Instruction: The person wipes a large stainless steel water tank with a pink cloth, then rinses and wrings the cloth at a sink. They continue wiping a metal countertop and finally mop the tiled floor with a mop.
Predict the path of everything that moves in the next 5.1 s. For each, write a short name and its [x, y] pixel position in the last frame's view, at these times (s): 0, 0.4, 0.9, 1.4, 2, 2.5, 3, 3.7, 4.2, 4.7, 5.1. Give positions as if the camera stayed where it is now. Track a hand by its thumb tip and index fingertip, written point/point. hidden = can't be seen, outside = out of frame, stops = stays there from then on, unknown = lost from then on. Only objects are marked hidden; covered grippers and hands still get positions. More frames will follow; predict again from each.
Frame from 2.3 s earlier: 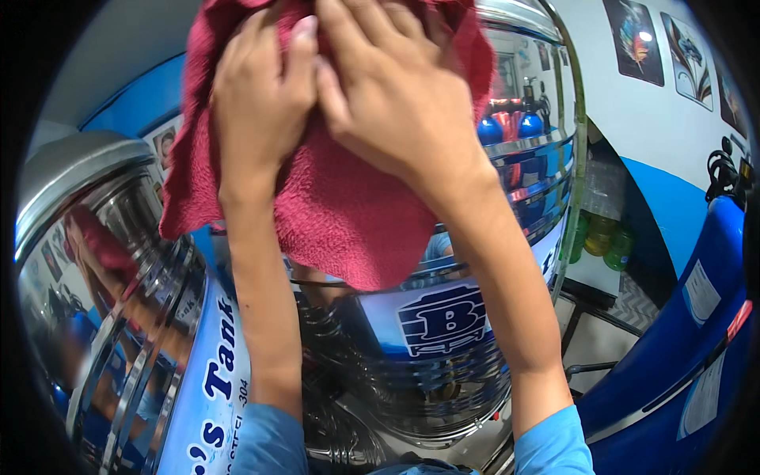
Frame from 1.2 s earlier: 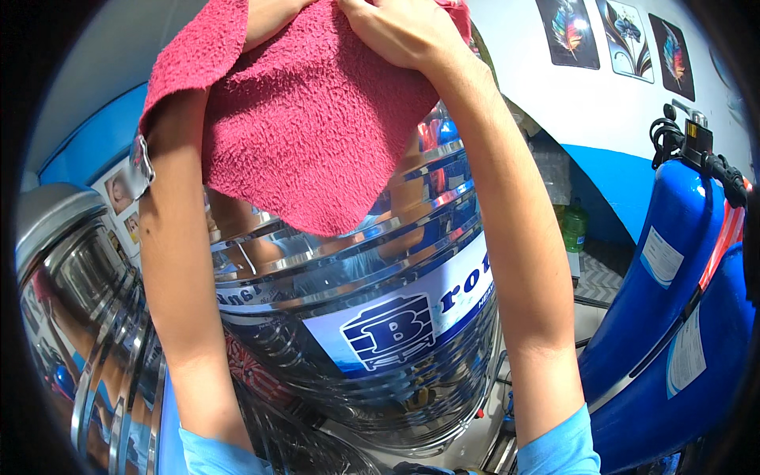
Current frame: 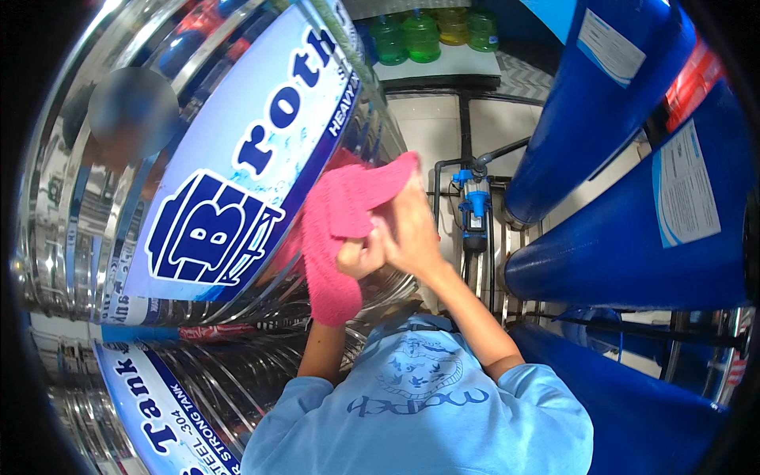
pink cloth: [347, 214] [417, 175] [429, 191] [434, 139] [472, 73] [471, 55] [484, 34] [490, 52] [505, 78] [490, 69] [463, 61]
left hand: [365, 218]/[367, 201] [429, 189]/[438, 172] [451, 199]/[456, 180] [457, 175]/[452, 150] [460, 122]/[424, 89] [431, 123]/[404, 102] [427, 123]/[402, 102] [423, 122]/[399, 107] [420, 109]/[395, 103] [380, 74]/[357, 66] [371, 63]/[352, 61]
right hand: [379, 219]/[396, 176] [450, 184]/[487, 139] [520, 127]/[513, 110] [441, 112]/[422, 112] [473, 64]/[472, 64] [478, 42]/[472, 42] [513, 27]/[496, 21] [509, 35]/[499, 35] [518, 66]/[514, 71] [502, 55]/[495, 60] [488, 51]/[481, 57]

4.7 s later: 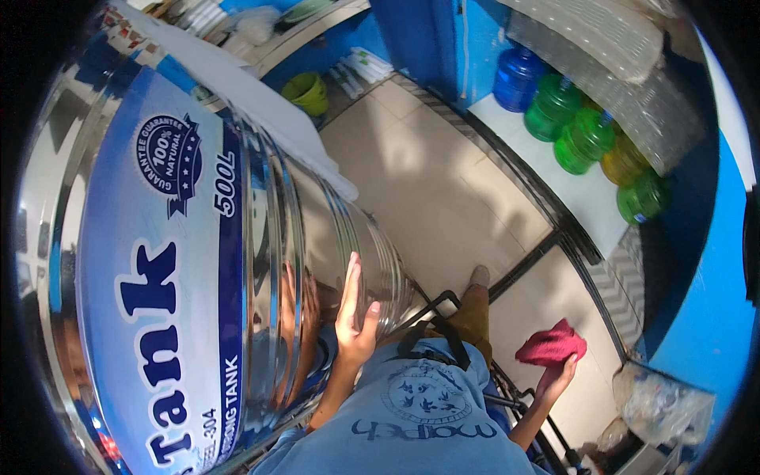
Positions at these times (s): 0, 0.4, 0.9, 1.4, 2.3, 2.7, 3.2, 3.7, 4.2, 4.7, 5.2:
pink cloth: [551, 346] [544, 309] [542, 312] [547, 200] [185, 182] [301, 77] [400, 23] [363, 3] outside [296, 3] [301, 3]
left hand: [375, 305]/[357, 265] [393, 262]/[376, 228] [380, 224]/[365, 191] [334, 227]/[327, 184] [228, 221]/[162, 222] [326, 103]/[308, 96] [405, 32]/[390, 25] [370, 16]/[366, 18] outside/[277, 1] outside/[293, 2] outside
right hand: [577, 356]/[572, 342] [572, 341]/[564, 327] [558, 336]/[549, 325] [585, 221]/[562, 199] [241, 227]/[196, 213] [328, 80]/[306, 70] [403, 21]/[402, 14] outside outside outside outside/[301, 7]

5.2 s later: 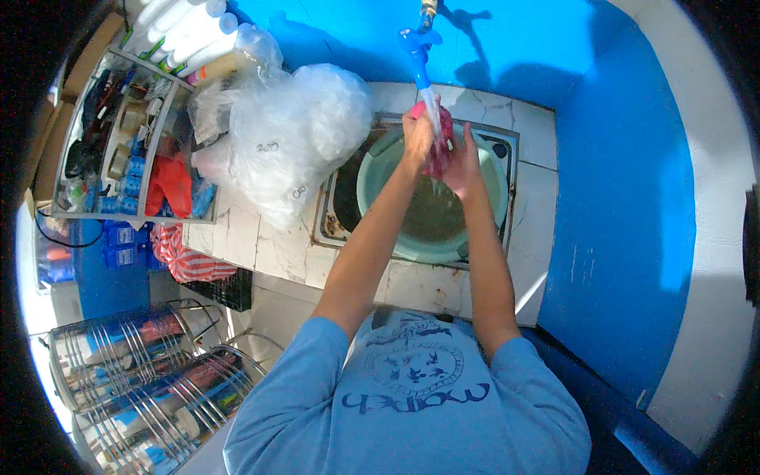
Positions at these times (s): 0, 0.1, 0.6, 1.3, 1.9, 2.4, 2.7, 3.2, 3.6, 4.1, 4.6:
pink cloth: [436, 137] [436, 134] [432, 121] [443, 127] [436, 125] [465, 131] [432, 174] [439, 166] [456, 173] [427, 190] [431, 184]
left hand: [436, 98]/[445, 113] [432, 96]/[441, 111] [420, 99]/[439, 101] [427, 86]/[432, 90] [423, 91]/[425, 103] [444, 102]/[447, 123] [483, 150]/[465, 158] [485, 141]/[469, 153] [465, 140]/[450, 157] [439, 171]/[439, 193] [450, 162]/[432, 171]
right hand: [466, 126]/[438, 127] [464, 120]/[433, 117] [430, 106]/[438, 115] [447, 46]/[450, 31] [474, 127]/[471, 127] [449, 144]/[451, 128] [430, 196]/[428, 191] [430, 198]/[425, 192] [488, 177]/[470, 169] [468, 177]/[444, 168] [400, 223]/[395, 219]

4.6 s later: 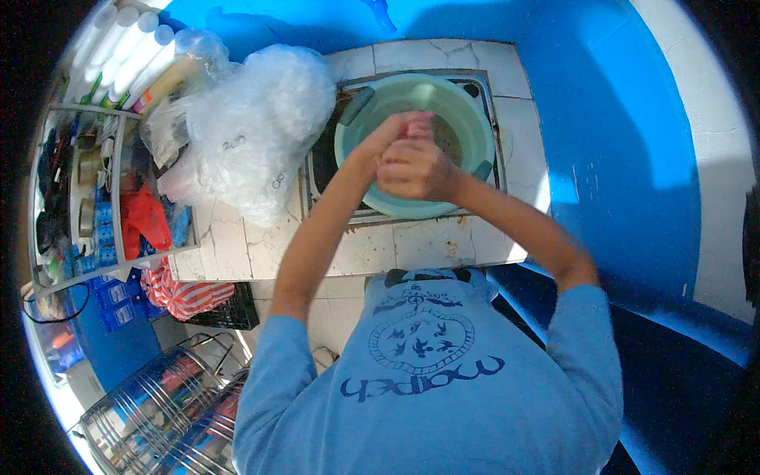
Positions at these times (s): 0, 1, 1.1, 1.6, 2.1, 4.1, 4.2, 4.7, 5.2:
pink cloth: [416, 133] [436, 137] [422, 124] [441, 141] [360, 196] [201, 252] [202, 252] [209, 262] [312, 246]
left hand: [429, 108]/[412, 121] [451, 115]/[444, 124] [433, 94]/[429, 112] [407, 129]/[412, 145] [332, 216]/[308, 181] [191, 264]/[180, 253] [192, 264]/[180, 253] [210, 271]/[198, 258] [323, 270]/[320, 243]
right hand: [394, 181]/[388, 178] [406, 174]/[391, 155] [403, 166]/[393, 150] [459, 126]/[464, 106] [412, 151]/[401, 150] [196, 272]/[184, 257] [197, 271]/[185, 257] [211, 276]/[199, 258] [323, 268]/[329, 247]

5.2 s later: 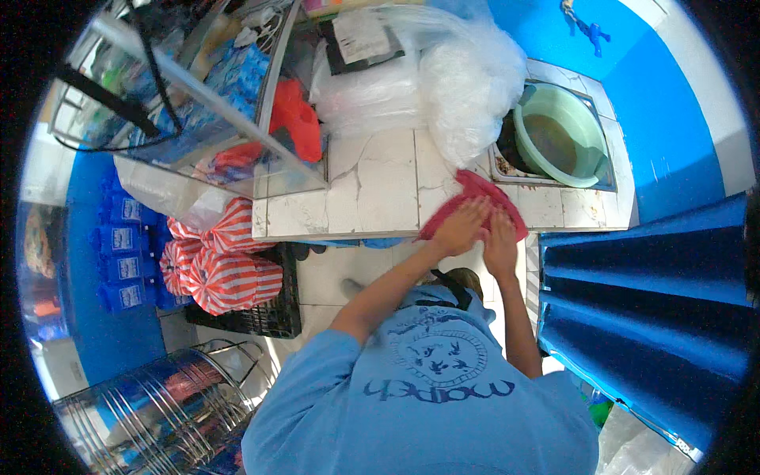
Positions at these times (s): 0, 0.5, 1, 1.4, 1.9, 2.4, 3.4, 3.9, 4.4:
pink cloth: [475, 208] [419, 201] [403, 190] [473, 211] [506, 213] [599, 211] [605, 148] [584, 102] [524, 81]
left hand: [484, 233]/[486, 204] [402, 213]/[393, 193] [394, 182]/[391, 160] [474, 218]/[475, 195] [512, 225]/[511, 203] [608, 217]/[610, 203] [605, 146]/[600, 132] [584, 100]/[579, 92] [521, 85]/[512, 79]
right hand: [484, 231]/[493, 209] [412, 221]/[401, 199] [398, 186]/[403, 162] [475, 221]/[483, 196] [511, 230]/[517, 208] [603, 220]/[612, 208] [601, 159]/[608, 155] [580, 109]/[588, 98] [528, 93]/[523, 80]

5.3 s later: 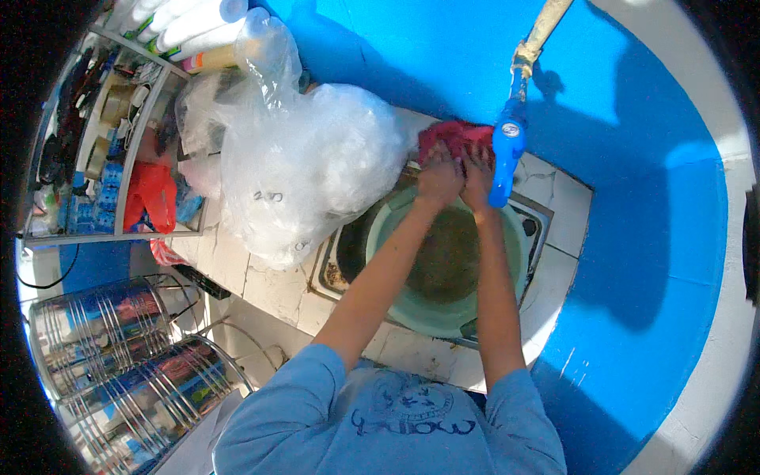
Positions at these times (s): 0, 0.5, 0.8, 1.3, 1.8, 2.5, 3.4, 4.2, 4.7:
pink cloth: [456, 145] [549, 199] [550, 258] [498, 355] [514, 332] [465, 349] [348, 295] [448, 344] [403, 323]
left hand: [459, 162]/[441, 144] [548, 226]/[545, 201] [539, 300]/[552, 275] [465, 377]/[493, 364] [500, 348]/[515, 319] [433, 359]/[450, 338] [329, 317]/[333, 299] [447, 373]/[470, 356] [390, 356]/[395, 343]
right hand: [460, 169]/[467, 149] [536, 233]/[550, 225] [533, 303]/[547, 297] [485, 385]/[490, 385] [503, 346]/[518, 335] [434, 365]/[437, 360] [332, 318]/[348, 297] [478, 385]/[493, 371] [391, 356]/[395, 342]

